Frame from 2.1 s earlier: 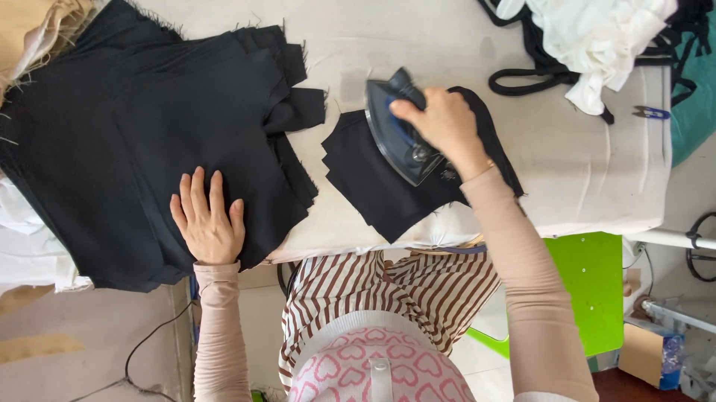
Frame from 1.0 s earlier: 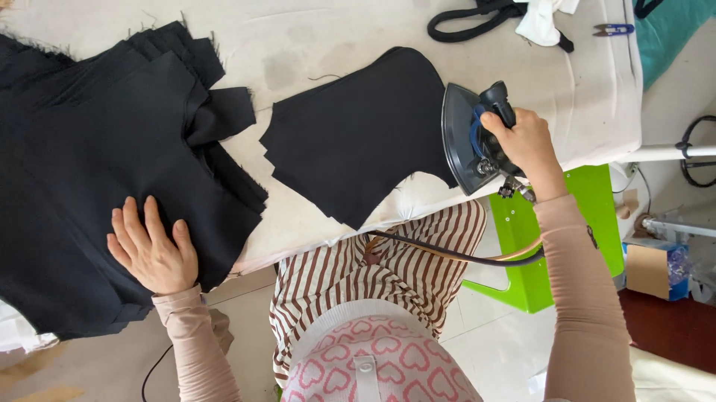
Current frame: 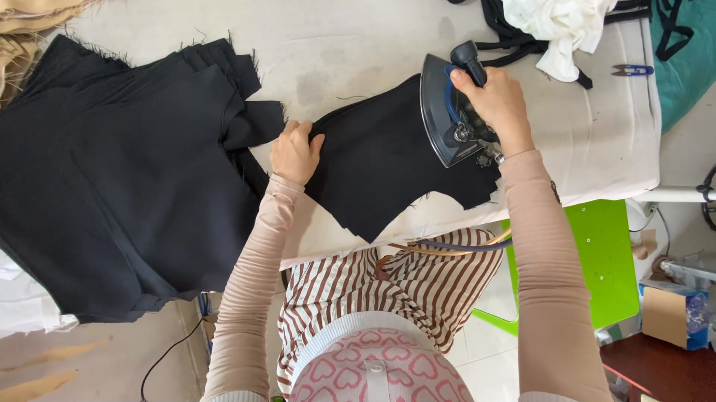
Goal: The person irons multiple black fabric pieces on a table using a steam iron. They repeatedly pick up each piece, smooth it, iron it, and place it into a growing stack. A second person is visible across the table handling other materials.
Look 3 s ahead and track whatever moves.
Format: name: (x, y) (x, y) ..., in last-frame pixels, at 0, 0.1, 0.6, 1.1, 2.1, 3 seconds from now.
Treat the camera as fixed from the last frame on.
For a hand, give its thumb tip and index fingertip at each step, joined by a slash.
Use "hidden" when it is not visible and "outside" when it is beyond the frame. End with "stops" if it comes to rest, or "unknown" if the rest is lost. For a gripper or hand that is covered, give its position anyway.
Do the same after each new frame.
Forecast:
steam iron: (455, 112) (452, 110) (407, 121) (395, 112) (509, 166) (545, 125)
black fabric piece: (383, 156) (380, 157) (371, 168) (374, 162) (374, 162) (400, 157)
left hand: (319, 137)/(304, 144) (326, 140)/(306, 139) (319, 151)/(304, 147) (150, 205)/(156, 219) (154, 205)/(154, 214) (357, 168)/(358, 169)
right hand: (453, 72)/(476, 98) (451, 70)/(476, 97) (393, 92)/(417, 107) (379, 83)/(411, 101) (516, 135)/(526, 165) (560, 80)/(562, 110)

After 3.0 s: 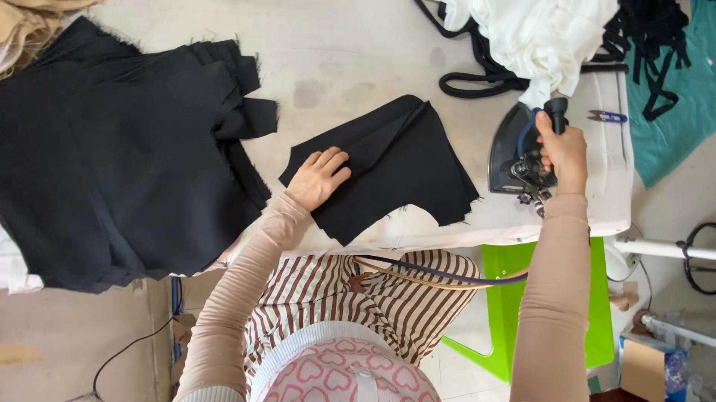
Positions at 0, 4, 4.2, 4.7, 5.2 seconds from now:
black fabric piece: hidden (35, 122) (34, 117) outside (30, 249)
left hand: (343, 170)/(344, 171) (32, 119)/(13, 114) (6, 101)/(0, 105) outside outside
right hand: (539, 113)/(540, 140) (556, 83)/(553, 126) (549, 95)/(544, 137) (550, 103)/(544, 136) (436, 194)/(482, 130)

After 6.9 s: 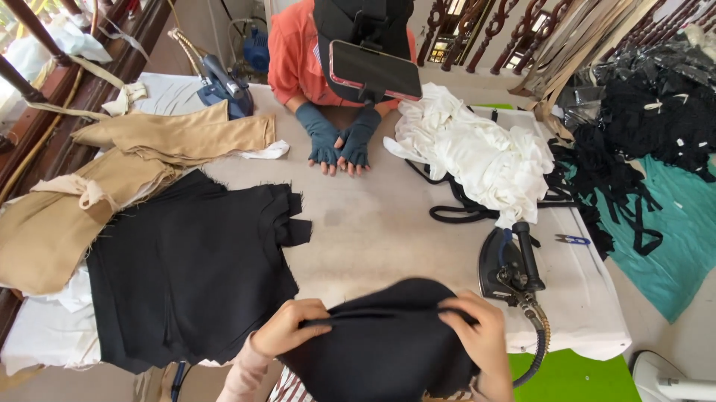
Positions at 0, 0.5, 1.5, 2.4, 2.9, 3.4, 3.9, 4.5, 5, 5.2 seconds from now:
black fabric piece: (383, 341) (371, 310) stops
left hand: (332, 328)/(330, 326) (337, 248)/(336, 243) (335, 74)/(339, 68) (343, 86)/(347, 80) (356, 78)/(351, 71) (355, 61)/(348, 57) (368, 51)/(373, 59) (378, 46)/(375, 52) (381, 75)/(364, 52) (390, 97)/(371, 71)
right hand: (440, 311)/(440, 310) (420, 268)/(424, 264) (422, 270)/(425, 269) stops

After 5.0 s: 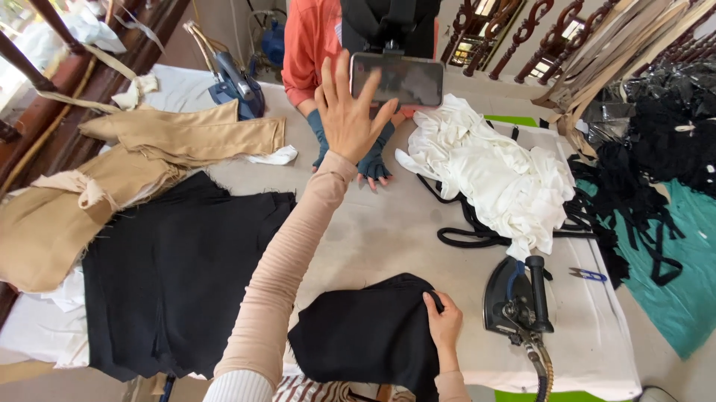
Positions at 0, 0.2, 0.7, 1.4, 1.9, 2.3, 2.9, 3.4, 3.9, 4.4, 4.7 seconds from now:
black fabric piece: (367, 335) (369, 335) (372, 331) (371, 328) (379, 330) (390, 318) (385, 283) (389, 291) (390, 289) (386, 286) (393, 283)
left hand: (395, 97)/(378, 71) (403, 120)/(384, 91) (322, 269)/(308, 241) (306, 269)/(310, 268) (338, 306)/(332, 295) (342, 299)/(346, 285) (359, 325)/(360, 290) (357, 283)/(361, 251) (356, 283)/(356, 277) (331, 256)/(332, 244) (357, 276)/(352, 247)
right hand: (426, 295)/(428, 294) (428, 297)/(430, 296) (425, 293)/(427, 293) (429, 290)/(432, 292) (431, 289)/(429, 288) (459, 302)/(460, 299) (400, 315)/(410, 288) (431, 284)/(440, 265) (435, 269)/(442, 262) (445, 287)/(456, 267) (488, 278)/(499, 263)

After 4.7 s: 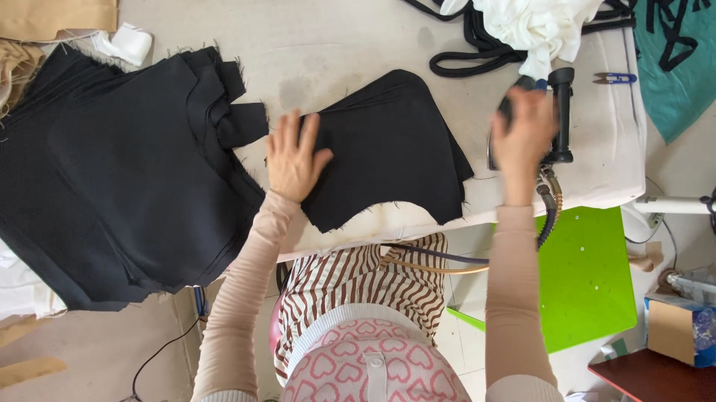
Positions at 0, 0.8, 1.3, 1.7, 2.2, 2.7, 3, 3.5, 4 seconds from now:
steam iron: (535, 125) (528, 127) (406, 130) (309, 129) (379, 104) (455, 176) (453, 189) (376, 101) (523, 122)
left hand: (332, 149)/(316, 113) (426, 217)/(436, 193) unknown
right hand: (495, 114)/(511, 92) (546, 97)/(549, 116) (398, 106)/(421, 114) (286, 112)/(323, 115) (366, 75)/(395, 86) (452, 157)/(475, 174) (452, 175)/(472, 185) (360, 70)/(386, 85) (539, 82)/(543, 107)

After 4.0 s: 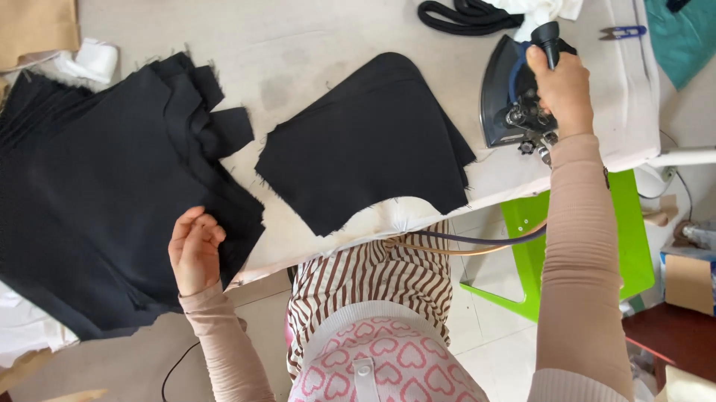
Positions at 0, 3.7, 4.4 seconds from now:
black fabric piece: hidden (11, 213) outside
left hand: (202, 222)/(203, 209) outside outside

